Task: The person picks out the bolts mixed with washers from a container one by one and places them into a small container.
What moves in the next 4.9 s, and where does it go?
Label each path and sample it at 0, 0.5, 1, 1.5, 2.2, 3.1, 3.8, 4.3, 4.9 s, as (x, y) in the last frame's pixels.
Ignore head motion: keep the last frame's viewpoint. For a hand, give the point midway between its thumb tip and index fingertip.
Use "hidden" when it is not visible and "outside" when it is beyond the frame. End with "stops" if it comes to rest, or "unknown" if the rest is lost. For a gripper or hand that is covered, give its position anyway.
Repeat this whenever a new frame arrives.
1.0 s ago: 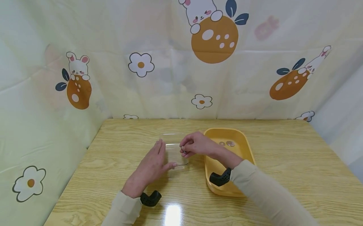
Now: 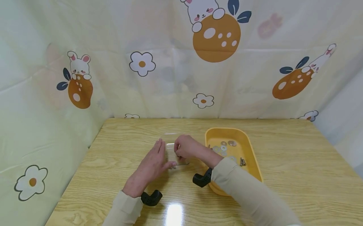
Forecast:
left hand: (176, 150) (176, 150) (176, 151) (179, 150) (191, 150) (205, 153) (218, 160) (221, 165) (221, 165)
right hand: (183, 153) (182, 155) (181, 153) (187, 148) (203, 142) (226, 143) (238, 147) (237, 155) (237, 158)

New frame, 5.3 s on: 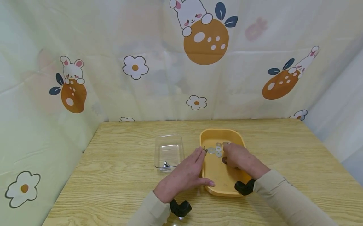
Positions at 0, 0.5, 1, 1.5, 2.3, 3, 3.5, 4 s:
silver bolt: hidden hidden (222, 159) (221, 157) (218, 154) (216, 154) (213, 153) (207, 152)
right hand: (229, 156) (228, 156) (229, 155) (227, 154) (222, 148) (218, 148) (216, 147) (210, 146)

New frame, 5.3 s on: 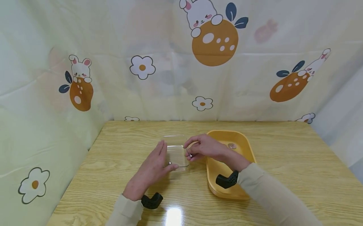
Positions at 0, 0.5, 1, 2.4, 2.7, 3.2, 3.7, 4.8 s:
left hand: (178, 152) (176, 152) (177, 152) (177, 152) (177, 153) (185, 151) (196, 152) (217, 163)
right hand: (191, 149) (185, 151) (183, 155) (183, 157) (187, 153) (204, 145) (217, 145) (240, 151)

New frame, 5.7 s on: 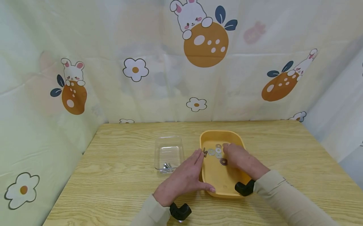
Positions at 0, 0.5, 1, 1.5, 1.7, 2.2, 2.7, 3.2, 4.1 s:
silver bolt: hidden hidden hidden (221, 158) (219, 158) (216, 158) (212, 157) (207, 156) (191, 154)
right hand: (229, 157) (228, 157) (228, 157) (226, 156) (224, 156) (219, 154) (215, 153) (209, 152) (193, 150)

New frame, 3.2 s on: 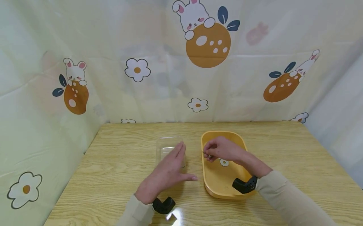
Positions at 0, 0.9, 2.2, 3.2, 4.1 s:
silver bolt: (209, 156) (193, 155) hidden hidden hidden
right hand: (211, 152) (195, 151) (178, 156) (179, 153) (199, 142)

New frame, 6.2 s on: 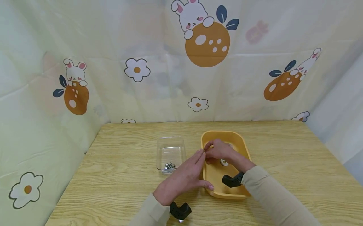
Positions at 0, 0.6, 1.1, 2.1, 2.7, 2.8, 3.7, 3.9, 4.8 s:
silver bolt: hidden hidden (208, 153) (209, 150) (202, 148) (200, 149) (183, 156) (180, 156) hidden
left hand: (215, 167) (215, 167) (215, 167) (207, 163) (195, 159) (193, 159) (177, 155) stops
right hand: (208, 152) (208, 154) (211, 152) (212, 145) (203, 144) (201, 144) (186, 151) (184, 151) (181, 158)

